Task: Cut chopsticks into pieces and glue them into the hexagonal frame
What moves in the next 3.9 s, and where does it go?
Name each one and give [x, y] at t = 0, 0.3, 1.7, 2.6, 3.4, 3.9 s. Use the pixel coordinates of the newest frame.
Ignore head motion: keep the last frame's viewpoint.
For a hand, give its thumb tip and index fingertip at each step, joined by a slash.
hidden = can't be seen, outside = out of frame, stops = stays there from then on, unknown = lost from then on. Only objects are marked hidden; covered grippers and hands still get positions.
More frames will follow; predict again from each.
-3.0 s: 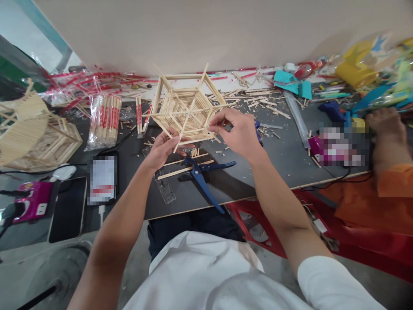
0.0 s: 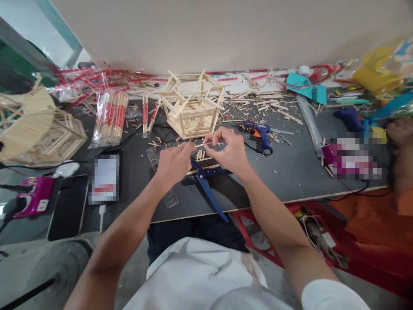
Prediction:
blue cutting pliers: [206, 185] [206, 185] [220, 164] [212, 159] [212, 159] [209, 155]
left hand: [189, 150]/[193, 153] [186, 154]/[195, 152] [186, 151]/[193, 145] [189, 156]/[198, 152] [190, 155]/[198, 152] [187, 155]/[194, 154]
right hand: [209, 146]/[216, 147] [208, 146]/[214, 146] [224, 175]/[222, 181] [217, 167]/[216, 178] [216, 167]/[215, 176] [212, 163]/[217, 180]

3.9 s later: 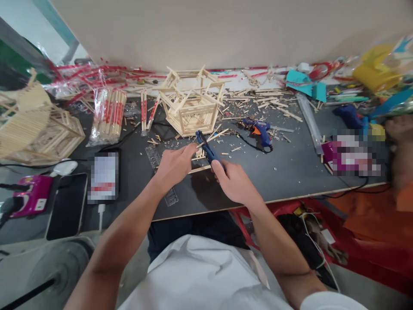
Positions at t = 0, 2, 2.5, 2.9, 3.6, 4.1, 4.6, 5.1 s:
blue cutting pliers: [209, 152] hidden [227, 172] stops
blue hot glue gun with orange trigger: [259, 131] [259, 131] [251, 124] [255, 128] [233, 77] [219, 72] [217, 72] [223, 67]
wooden chopstick piece: [199, 146] hidden hidden hidden hidden [171, 74] stops
left hand: [187, 153]/[194, 151] [179, 141]/[182, 140] [175, 90]/[177, 88] [176, 79]/[176, 84] [172, 83]/[173, 89] [174, 84]/[175, 90] [174, 83]/[174, 89] [176, 81]/[177, 87]

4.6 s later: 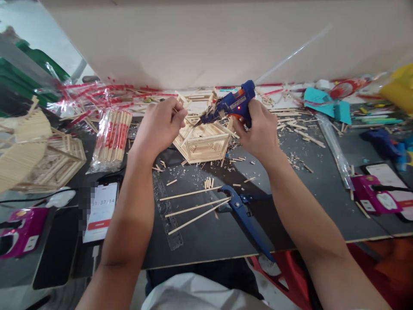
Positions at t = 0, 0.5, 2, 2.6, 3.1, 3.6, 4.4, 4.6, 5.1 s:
blue hot glue gun with orange trigger: [234, 103] [241, 99] [264, 97] [265, 99] [269, 95] [274, 137] [282, 141] [285, 142] [285, 142]
wooden chopstick piece: [181, 102] [182, 102] [203, 117] [204, 118] [204, 120] [209, 124] [207, 116] [203, 118] [202, 118]
left hand: [183, 113]/[183, 118] [186, 112]/[187, 116] [198, 117]/[196, 118] [198, 118]/[196, 117] [198, 120]/[198, 121] [206, 126]/[205, 128] [203, 112]/[199, 113] [182, 104]/[185, 100] [190, 114]/[195, 112]
right hand: [233, 119]/[235, 110] [238, 115]/[241, 107] [264, 108]/[261, 94] [263, 110]/[262, 95] [262, 110]/[265, 100] [269, 141]/[290, 139] [213, 119]/[206, 125] [214, 122]/[210, 125] [212, 124]/[210, 126]

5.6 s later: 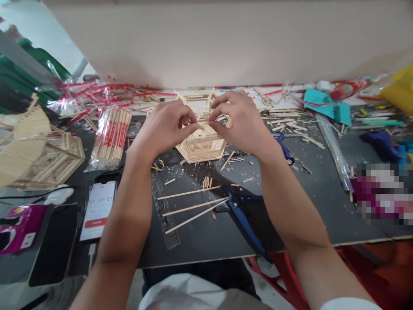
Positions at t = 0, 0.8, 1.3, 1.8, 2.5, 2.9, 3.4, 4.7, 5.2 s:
hexagonal chopstick frame: [201, 131] [201, 131] [201, 131] [201, 131] [195, 93] [201, 107] [205, 108] [182, 98] [183, 100]
blue hot glue gun with orange trigger: [282, 145] [282, 145] [282, 145] hidden hidden hidden hidden [281, 130] [257, 122]
left hand: [198, 127]/[195, 126] [196, 126]/[195, 126] [191, 125]/[191, 122] [167, 107]/[162, 115] [174, 109]/[169, 94] [172, 101]/[176, 101] [185, 108]/[180, 103] [176, 90]/[178, 106] unknown
right hand: [208, 122]/[207, 124] [214, 120]/[211, 119] [216, 121]/[213, 115] [233, 106]/[239, 100] [239, 88]/[238, 88] [238, 104]/[244, 98] [241, 106]/[244, 101] [264, 141]/[274, 139] [247, 135]/[252, 132]

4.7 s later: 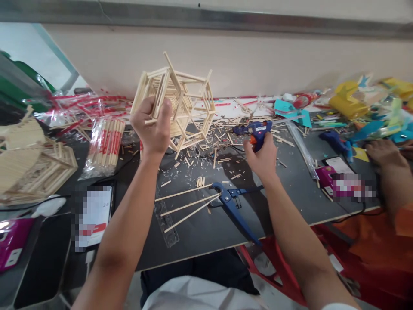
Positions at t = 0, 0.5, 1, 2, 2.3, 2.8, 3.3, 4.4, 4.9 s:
hexagonal chopstick frame: [177, 107] [178, 109] [179, 110] [180, 112] [181, 112] [179, 111] [195, 116] [199, 120] [199, 120]
blue hot glue gun with orange trigger: [256, 131] [236, 124] [242, 126] [234, 129] [234, 129] [233, 130] [242, 130] [229, 135] [227, 135]
right hand: [246, 141]/[254, 139] [231, 136]/[235, 134] [236, 138]/[239, 134] [234, 141]/[235, 136] [234, 141]/[235, 136] [235, 141]/[236, 134] [229, 140]/[239, 138] [227, 146]/[228, 141] [227, 146]/[228, 143]

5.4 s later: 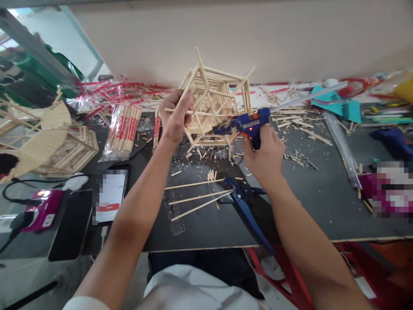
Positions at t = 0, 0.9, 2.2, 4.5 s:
hexagonal chopstick frame: [213, 103] [205, 117] [203, 125] [203, 125]
blue hot glue gun with orange trigger: [248, 124] [280, 122] hidden [279, 129]
left hand: [192, 90]/[190, 107] [175, 85]/[175, 102] [156, 99]/[154, 104] unknown
right hand: [245, 139]/[247, 134] [266, 131]/[275, 134] [256, 133]/[256, 133] [249, 136]/[251, 139]

